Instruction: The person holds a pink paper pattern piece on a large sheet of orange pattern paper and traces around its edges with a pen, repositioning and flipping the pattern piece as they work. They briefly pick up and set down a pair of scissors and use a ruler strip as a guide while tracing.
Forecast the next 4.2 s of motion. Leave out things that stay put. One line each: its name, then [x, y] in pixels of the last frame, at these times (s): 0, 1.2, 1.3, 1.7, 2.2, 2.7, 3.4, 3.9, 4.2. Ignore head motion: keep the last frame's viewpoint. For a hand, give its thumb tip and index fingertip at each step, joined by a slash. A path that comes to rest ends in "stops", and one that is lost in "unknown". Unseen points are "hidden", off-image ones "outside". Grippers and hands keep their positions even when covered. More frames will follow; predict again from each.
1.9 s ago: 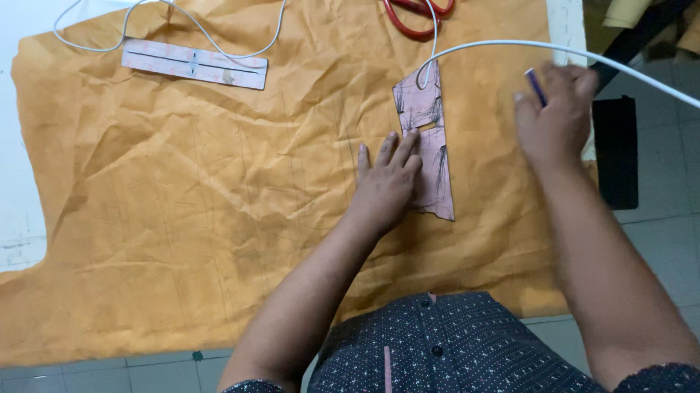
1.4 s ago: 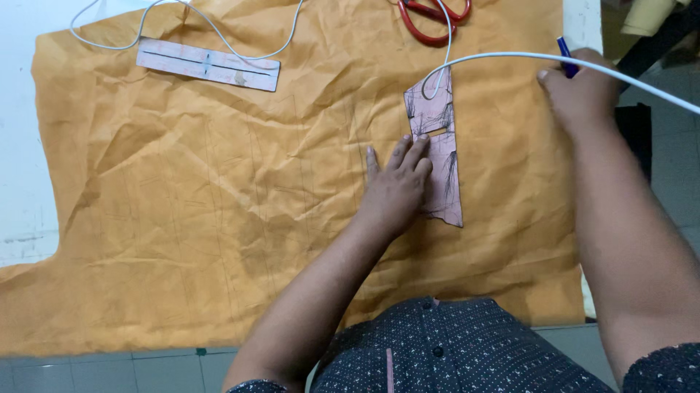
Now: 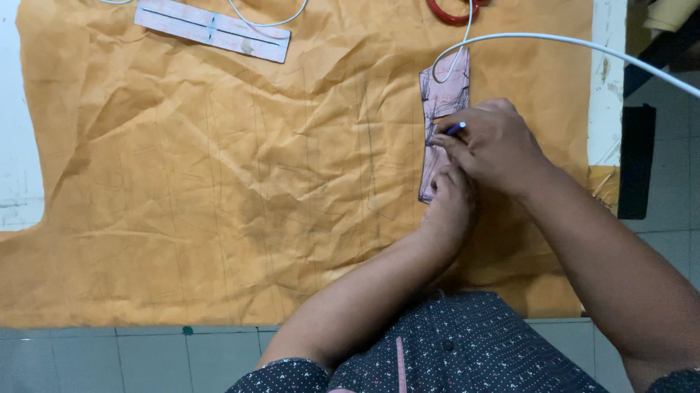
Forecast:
blue pen: [452, 131] [438, 64] [438, 61] [476, 29] [505, 39] [506, 80] [508, 157] [506, 236] [478, 221]
left hand: [463, 197]/[454, 176] [458, 155]/[460, 115] [458, 156]/[460, 113] [452, 156]/[457, 112] [451, 158]/[455, 113] [450, 156]/[456, 124] [449, 165]/[456, 125] [444, 162]/[453, 136] [442, 165]/[452, 133]
right hand: [435, 145]/[441, 133] [424, 73]/[434, 67] [424, 69]/[432, 63] [459, 38]/[468, 34] [494, 41]/[498, 41] [493, 81]/[498, 78] [495, 158]/[500, 151] [495, 236]/[499, 229] [465, 222]/[471, 214]

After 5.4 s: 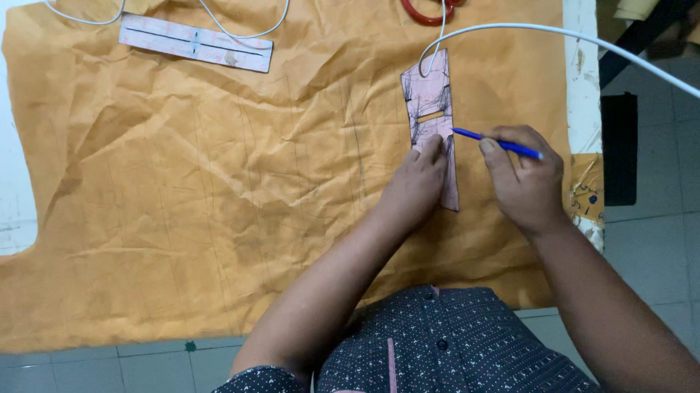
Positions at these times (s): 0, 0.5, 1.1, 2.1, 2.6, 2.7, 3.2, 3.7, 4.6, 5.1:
pink pattern piece with slot: [431, 124] [433, 126] [433, 126] [503, 148] [488, 123] [488, 123] [490, 118] stops
blue pen: [500, 144] [476, 99] [496, 103] [549, 171] [532, 147] [534, 147] [530, 150] stops
left hand: [435, 174]/[443, 154] [438, 178]/[443, 156] [439, 174]/[445, 150] [464, 162]/[482, 117] [463, 167]/[467, 115] [464, 166]/[468, 115] [465, 163]/[470, 114] stops
right hand: [484, 146]/[486, 139] [461, 101]/[465, 101] [487, 104]/[492, 106] [525, 189]/[526, 187] [510, 154]/[512, 142] [511, 155]/[512, 142] [508, 162]/[513, 138] stops

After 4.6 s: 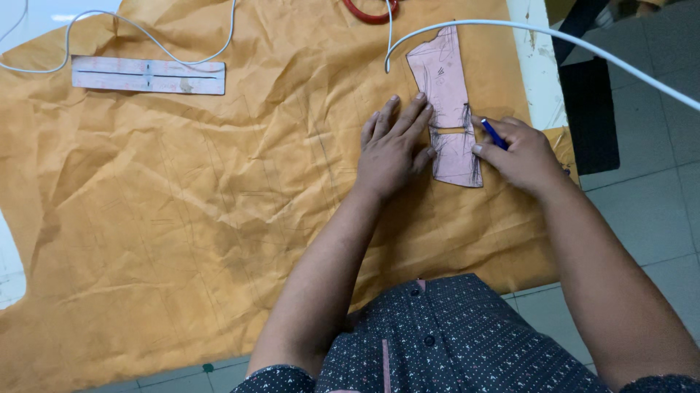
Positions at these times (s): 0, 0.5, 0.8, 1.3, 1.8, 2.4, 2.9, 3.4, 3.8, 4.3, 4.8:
pink pattern piece with slot: [448, 107] [448, 106] [448, 106] [449, 104] [446, 97] [445, 93] [433, 72] [437, 94] [445, 97] stops
blue pen: [493, 133] [492, 134] [492, 134] [492, 133] [446, 137] [451, 130] [448, 86] [435, 26] outside [492, 11] [508, 96]
left hand: [431, 153]/[429, 105] [431, 152]/[429, 105] [433, 155]/[431, 106] [435, 161]/[440, 122] [478, 187]/[482, 166] [478, 178]/[477, 151] [466, 152]/[457, 110] [459, 143]/[449, 106] [455, 142]/[450, 104] [452, 143]/[451, 106] [447, 142]/[450, 113]
right hand: [475, 151]/[476, 120] [474, 149]/[474, 119] [474, 151]/[475, 118] [475, 146]/[476, 121] [436, 145]/[443, 143] [437, 137]/[443, 130] [433, 93]/[439, 89] [419, 35]/[425, 35] [455, 6]/[461, 7] [483, 21]/[484, 20] [492, 95]/[497, 94]

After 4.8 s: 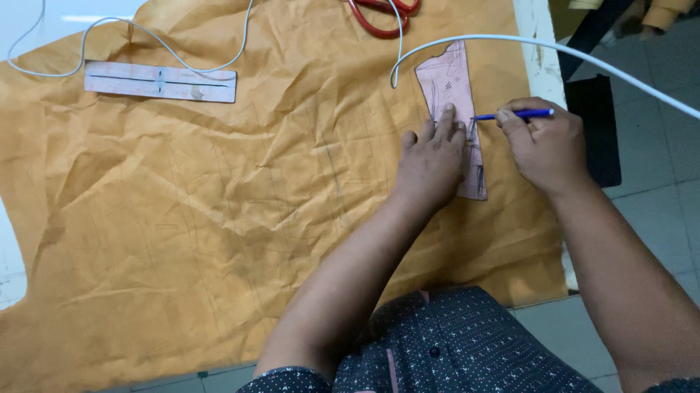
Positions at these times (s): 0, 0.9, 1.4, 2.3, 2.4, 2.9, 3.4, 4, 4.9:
pink pattern piece with slot: [454, 111] [456, 119] [455, 118] [454, 118] [455, 117] [456, 117] [456, 124] [532, 132] [503, 117]
blue pen: [516, 115] [527, 214] [474, 205] [492, 142] [496, 140] [497, 149] [497, 122] [595, 109] [532, 139]
left hand: [454, 157]/[458, 129] [453, 180]/[453, 128] [440, 151]/[449, 138] [440, 149]/[448, 112] [442, 148]/[449, 113] [443, 158]/[448, 116] [443, 170]/[441, 108] [458, 162]/[452, 127] [476, 161]/[482, 113]
right hand: [501, 114]/[506, 113] [511, 213]/[515, 211] [460, 206]/[467, 197] [479, 142]/[478, 140] [486, 138]/[485, 140] [483, 148]/[486, 147] [477, 128]/[478, 127] [552, 131]/[570, 112] [502, 157]/[538, 124]

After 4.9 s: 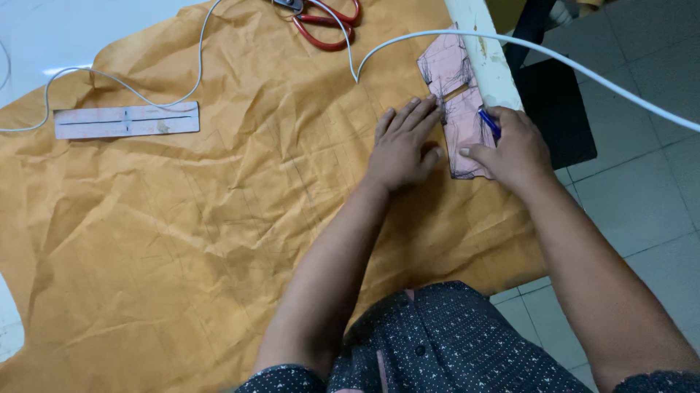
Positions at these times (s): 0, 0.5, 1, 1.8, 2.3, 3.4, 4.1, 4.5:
pink pattern piece with slot: [459, 107] [600, 179] [466, 287] [445, 306] [380, 293] [372, 311] [359, 355] [359, 355]
blue pen: [490, 123] [623, 178] [493, 239] [499, 250] [444, 239] [431, 259] [446, 183] [406, 89]
large orange sheet: [252, 207] [256, 205] [256, 204] [258, 226] [257, 219] [239, 279] [236, 307] [261, 317]
left hand: [439, 152]/[438, 105] [331, 275]/[315, 253] [329, 324]/[296, 302] [299, 363]/[273, 335] [237, 342]/[204, 320] [250, 368]/[223, 341] [226, 373]/[200, 358] [109, 270]/[73, 247]
right hand: [466, 145]/[494, 109] [582, 175]/[580, 166] [472, 254]/[470, 248] [477, 266]/[478, 257] [419, 249]/[421, 240] [412, 272]/[426, 266] [429, 198]/[442, 187] [392, 127]/[399, 96]

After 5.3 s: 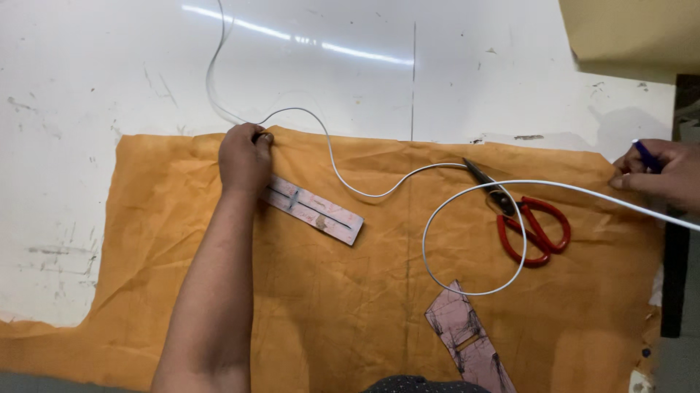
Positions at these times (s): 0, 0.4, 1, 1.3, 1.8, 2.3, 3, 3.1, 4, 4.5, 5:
pink pattern piece with slot: [468, 343] [468, 343] [468, 343] [468, 343] [468, 343] [468, 343] [458, 311] [474, 305] [422, 263] [321, 251] [282, 227]
blue pen: [646, 156] [649, 169] [684, 150] [603, 182] [538, 228] [430, 318] [508, 357] [533, 359] [501, 301] [401, 277] [342, 267]
large orange sheet: [366, 267] [355, 261] [356, 246] [353, 242] [355, 234] stops
red-handled scissors: [520, 216] [520, 216] [520, 216] [520, 216] [525, 201] [406, 308] [394, 302] [395, 300] [397, 295] [423, 283] [423, 283]
left hand: [267, 135]/[261, 133] [265, 131]/[260, 129] [265, 121]/[258, 115] [266, 120]/[241, 104] [288, 141]/[269, 123] [365, 273]/[359, 247] [365, 283]/[362, 255] [364, 284]/[360, 257] [381, 278]/[376, 252] [260, 241]/[240, 211] [175, 172]/[168, 140]
right hand: [602, 177]/[630, 178] [617, 176]/[626, 192] [645, 149]/[656, 145] [591, 180]/[603, 177] [519, 232]/[544, 228] [427, 321]/[431, 299] [490, 369]/[509, 352] [513, 363]/[526, 358] [475, 305]/[468, 295] [374, 282]/[371, 269] [324, 264]/[338, 256]

